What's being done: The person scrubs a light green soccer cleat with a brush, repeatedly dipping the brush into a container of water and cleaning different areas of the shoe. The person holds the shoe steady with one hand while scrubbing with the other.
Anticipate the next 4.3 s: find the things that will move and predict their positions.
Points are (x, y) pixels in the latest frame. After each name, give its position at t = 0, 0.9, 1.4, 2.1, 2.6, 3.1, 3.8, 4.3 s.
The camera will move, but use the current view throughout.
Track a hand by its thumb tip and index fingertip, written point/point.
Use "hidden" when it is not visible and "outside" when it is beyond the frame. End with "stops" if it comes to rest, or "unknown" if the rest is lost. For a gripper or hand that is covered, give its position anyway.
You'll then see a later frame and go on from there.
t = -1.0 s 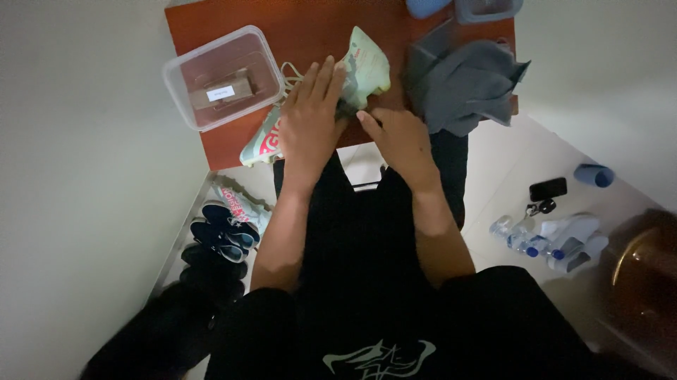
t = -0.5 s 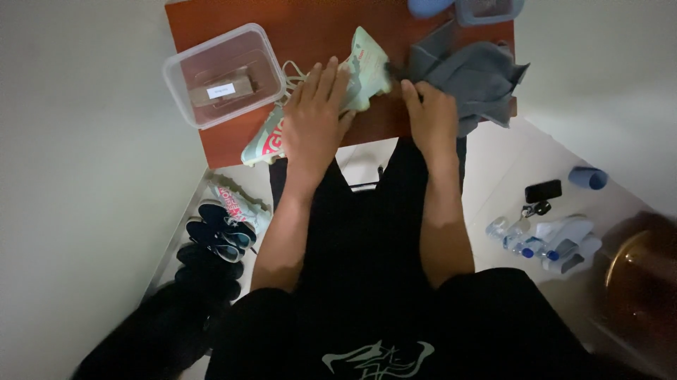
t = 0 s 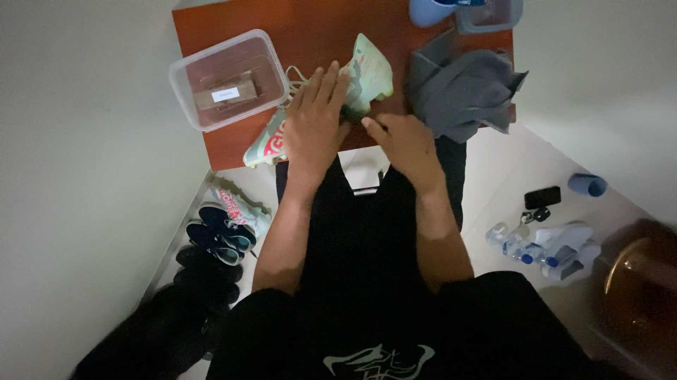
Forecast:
small black scrubbing brush: (357, 117) (359, 108) (397, 78) (373, 98) (369, 98) (399, 80) (373, 94) (385, 88)
right hand: (364, 123)/(384, 143) (371, 111)/(383, 136) (408, 83)/(403, 92) (389, 98)/(382, 110) (382, 100)/(381, 121) (408, 87)/(417, 90) (389, 98)/(388, 108) (397, 95)/(395, 119)

